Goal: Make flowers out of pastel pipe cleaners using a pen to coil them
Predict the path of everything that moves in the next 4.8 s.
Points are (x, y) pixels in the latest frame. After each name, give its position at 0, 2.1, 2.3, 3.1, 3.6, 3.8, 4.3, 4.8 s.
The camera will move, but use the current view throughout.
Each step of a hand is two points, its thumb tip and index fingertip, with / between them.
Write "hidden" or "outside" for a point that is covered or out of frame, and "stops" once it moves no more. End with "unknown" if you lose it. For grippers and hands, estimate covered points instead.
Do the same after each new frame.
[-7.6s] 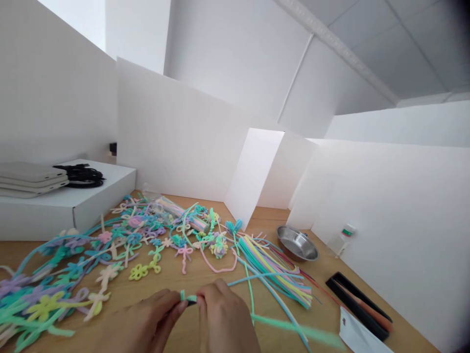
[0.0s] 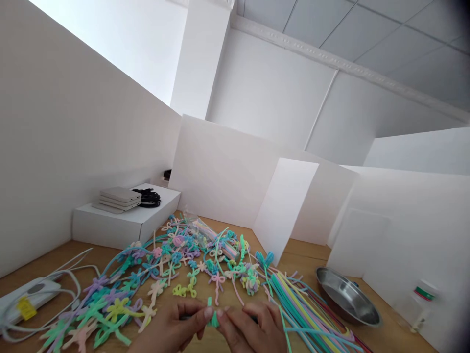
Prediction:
black and clear pen: (204, 319) (206, 319) (215, 319) (223, 304) (225, 306) (226, 316) (220, 309) (215, 308)
mint green pipe cleaner: (214, 319) (217, 313) (223, 320) (234, 320) (230, 318) (229, 329) (220, 311) (215, 309)
left hand: (218, 305)/(201, 337) (207, 293)/(211, 309) outside/(226, 302) (235, 329)/(240, 306) unknown
right hand: (225, 317)/(219, 312) (225, 319)/(219, 314) (227, 320)/(223, 312) (230, 321)/(226, 310) (227, 309)/(220, 305) (227, 309)/(222, 306) (231, 316)/(223, 309) (233, 318)/(227, 325)

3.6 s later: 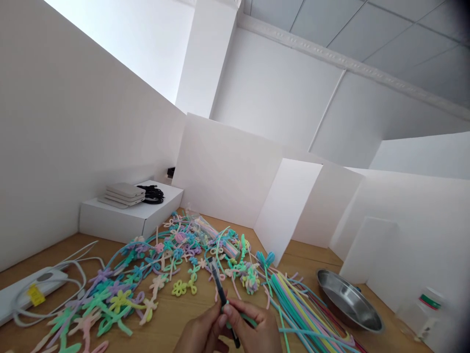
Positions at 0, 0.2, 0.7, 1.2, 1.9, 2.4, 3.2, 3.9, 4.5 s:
black and clear pen: (224, 302) (225, 312) (220, 305) (214, 303) (210, 291) (205, 286) (234, 333) (213, 296) (214, 295)
mint green pipe cleaner: (229, 314) (228, 324) (220, 307) (215, 304) (210, 292) (206, 290) (235, 336) (219, 304) (221, 303)
right hand: (226, 304)/(220, 301) (227, 305)/(221, 302) (230, 312)/(222, 305) (232, 314)/(226, 321) (219, 320)/(214, 329) unknown

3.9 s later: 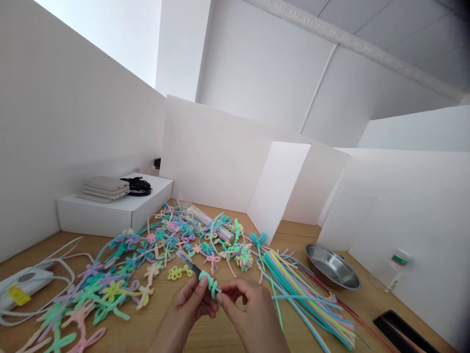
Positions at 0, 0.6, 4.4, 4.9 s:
black and clear pen: (203, 277) (204, 276) (219, 296) (209, 312)
mint green pipe cleaner: (209, 283) (212, 283) (220, 293) (208, 313)
left hand: (212, 279)/(214, 288) (207, 277)/(219, 285) (208, 303)/(212, 296) unknown
right hand: (222, 297)/(218, 293) (217, 290)/(212, 290) (228, 292)/(230, 286) (208, 317)/(208, 306)

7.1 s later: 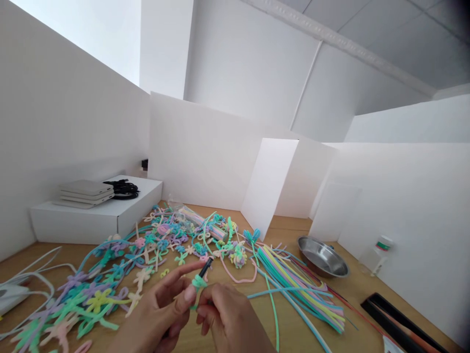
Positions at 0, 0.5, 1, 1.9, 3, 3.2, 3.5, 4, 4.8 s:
black and clear pen: (193, 289) (192, 283) (190, 281) (191, 293) (197, 291) (197, 289) (198, 277) (197, 322) (189, 295)
mint green pipe cleaner: (198, 286) (195, 291) (194, 289) (194, 291) (196, 292) (197, 289) (195, 288) (194, 310) (194, 288)
left hand: (201, 276)/(201, 278) (201, 280)/(198, 292) (203, 293)/(196, 283) (200, 287)/(201, 289) (194, 276)/(192, 305) (199, 291)/(199, 293) (200, 298)/(198, 286) (187, 303)/(195, 308) (202, 294)/(204, 290)
right hand: (208, 310)/(203, 318) (205, 301)/(200, 311) (191, 303)/(195, 293) (205, 293)/(198, 301) (210, 293)/(204, 299) (208, 295)/(200, 300) (206, 290)/(205, 298) (204, 296)/(199, 312) (205, 287)/(202, 297)

